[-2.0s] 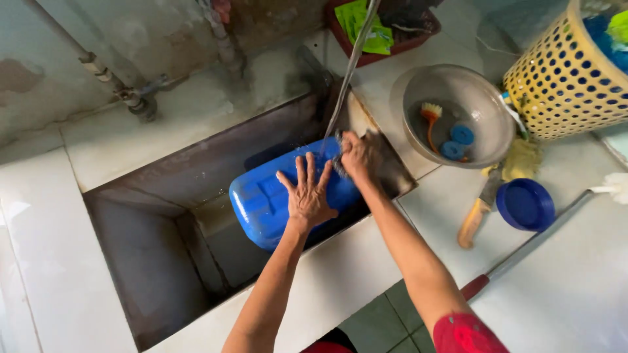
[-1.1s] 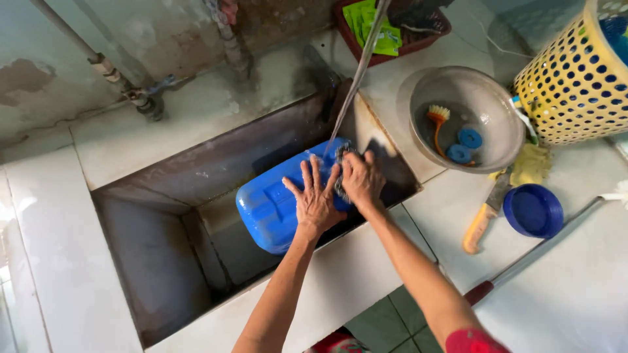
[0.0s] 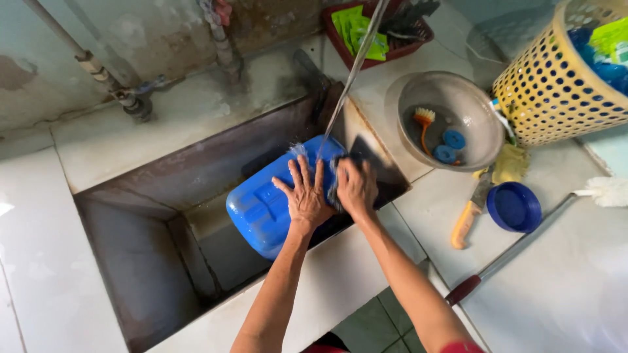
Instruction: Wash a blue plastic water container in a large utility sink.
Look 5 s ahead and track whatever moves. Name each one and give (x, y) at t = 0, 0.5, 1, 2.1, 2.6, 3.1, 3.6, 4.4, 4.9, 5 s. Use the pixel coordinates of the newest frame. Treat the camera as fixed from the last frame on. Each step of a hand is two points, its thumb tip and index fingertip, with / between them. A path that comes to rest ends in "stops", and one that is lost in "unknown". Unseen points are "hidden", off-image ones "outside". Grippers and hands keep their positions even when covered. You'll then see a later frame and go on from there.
blue plastic water container: (286, 196) (288, 197) (287, 195) (290, 194) (281, 188) (289, 186) (283, 191) (301, 187) (284, 194) (288, 190)
steel wool scrubber: (337, 181) (339, 180) (338, 182) (332, 148) (311, 140) (242, 178) (257, 185) (367, 163) (375, 184) (375, 182)
left hand: (330, 203)/(317, 159) (331, 201)/(317, 159) (330, 190)/(314, 153) (338, 209)/(317, 159) (285, 217)/(235, 182) (282, 209)/(225, 186) (279, 213)/(224, 187) (228, 198)/(246, 193) (242, 159)/(235, 152) (265, 158)/(259, 149)
right hand: (339, 170)/(341, 165) (338, 172)/(342, 164) (336, 174)/(340, 168) (330, 135)/(333, 133) (310, 135)/(313, 130) (241, 173)/(241, 167) (262, 180)/(261, 172) (358, 143)/(352, 143) (355, 170)/(357, 166) (358, 164)/(359, 162)

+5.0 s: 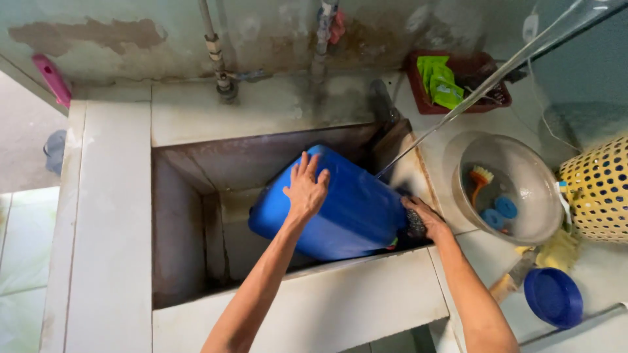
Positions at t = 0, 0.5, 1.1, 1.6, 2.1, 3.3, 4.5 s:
steel wool scrubber: (414, 223) (355, 202) (329, 191) (318, 179) (317, 163) (313, 199) (350, 185)
left hand: (323, 171)/(319, 161) (336, 162)/(336, 150) (317, 163)/(314, 148) (315, 167)/(312, 152) (318, 178)/(316, 161) (292, 187)/(292, 171) (292, 196)/(290, 180)
right hand: (403, 200)/(402, 199) (356, 198)/(358, 184) (331, 177)/(333, 173) (319, 171)/(321, 167) (323, 159)/(324, 156) (317, 196)/(316, 190) (351, 185)/(352, 183)

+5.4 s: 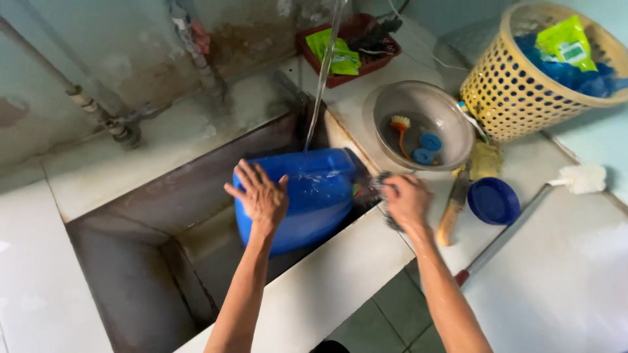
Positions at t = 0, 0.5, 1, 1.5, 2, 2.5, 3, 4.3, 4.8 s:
blue plastic water container: (297, 198) (284, 197) (272, 197) (250, 194) (244, 199) (233, 200) (251, 189) (250, 182) (231, 192)
steel wool scrubber: (386, 196) (439, 188) (446, 206) stops
left hand: (281, 176)/(252, 162) (340, 168)/(318, 147) (273, 181)/(265, 164) (212, 190)/(195, 180) (214, 200)/(198, 187) (281, 184)/(276, 159) (290, 179)/(283, 154) (226, 181)/(221, 169) (163, 244)/(144, 235)
right hand: (387, 189)/(387, 183) (424, 188)/(426, 176) (283, 170)/(279, 157) (316, 167)/(306, 171) (296, 160)/(294, 164) (289, 176)/(285, 166) (296, 147)/(296, 151) (332, 146)/(329, 148) (322, 148)/(314, 148)

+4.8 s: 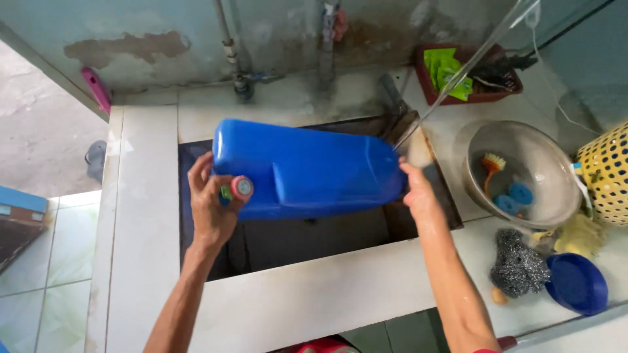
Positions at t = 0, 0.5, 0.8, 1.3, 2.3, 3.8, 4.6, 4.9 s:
blue plastic water container: (309, 172) (338, 183) (338, 189) (336, 181) (321, 176) (198, 247) (365, 226) (350, 213)
left hand: (247, 193)/(238, 180) (277, 229)/(268, 214) (277, 221)/(266, 219) (356, 134)/(364, 104) (342, 73)/(412, 64) (294, 101)/(309, 83) (334, 116)/(369, 92) (340, 130)/(355, 111)
right hand: (401, 162)/(393, 160) (421, 144)/(421, 145) (403, 147)/(406, 156) (396, 144)/(402, 155) (341, 221)/(366, 228) outside outside/(519, 290) (422, 270)/(489, 188)

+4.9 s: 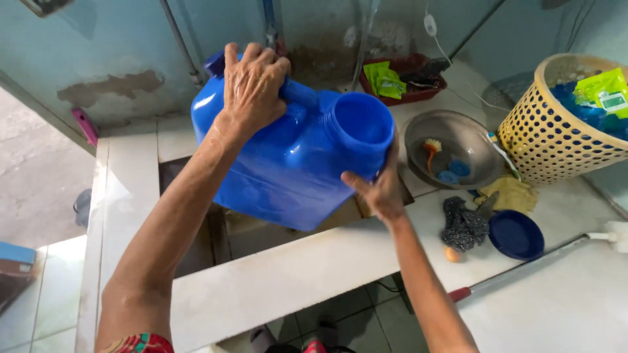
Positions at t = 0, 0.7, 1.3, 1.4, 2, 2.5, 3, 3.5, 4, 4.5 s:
blue plastic water container: (291, 152) (319, 159) (313, 184) (316, 185) (332, 181) (321, 184) (312, 183) (306, 179) (307, 179) (309, 173)
left hand: (277, 93)/(283, 75) (304, 139)/(292, 124) (303, 172)/(302, 157) (313, 174)/(307, 159) (336, 156)/(338, 142) (290, 171)/(283, 158) (300, 170)/(302, 163) (330, 151)/(320, 135) (333, 162)/(326, 144) (377, 136)/(377, 136)
right hand: (345, 181)/(392, 125) (374, 108)/(377, 93) (331, 150)/(335, 139) (333, 150)/(339, 153) (359, 149)/(363, 152) (362, 159)/(367, 166) (336, 171)/(323, 154) (347, 157)/(339, 144) (347, 146)/(342, 147) (382, 136)/(377, 133)

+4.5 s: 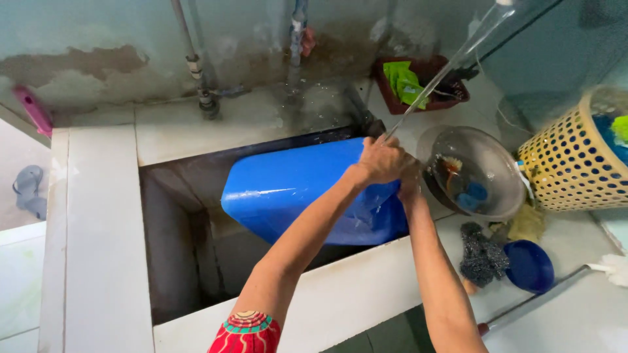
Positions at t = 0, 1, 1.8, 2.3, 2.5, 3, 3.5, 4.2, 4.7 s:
blue plastic water container: (314, 193) (317, 195) (322, 200) (320, 208) (309, 207) (288, 209) (299, 207) (302, 205) (305, 207)
left hand: (399, 160)/(398, 158) (360, 174)/(376, 151) (331, 203)/(295, 172) (293, 232)/(261, 194) (298, 222)/(281, 179) (274, 206)/(271, 187) (296, 189)/(295, 183) (300, 184)/(300, 176) (299, 181)/(301, 174)
right hand: (398, 155)/(391, 149) (381, 151)/(376, 156) (347, 155)/(342, 159) (289, 184)/(288, 182) (273, 187)/(278, 175) (351, 184)/(354, 171) (366, 194)/(367, 185) (332, 171)/(335, 172) (333, 177)/(333, 179)

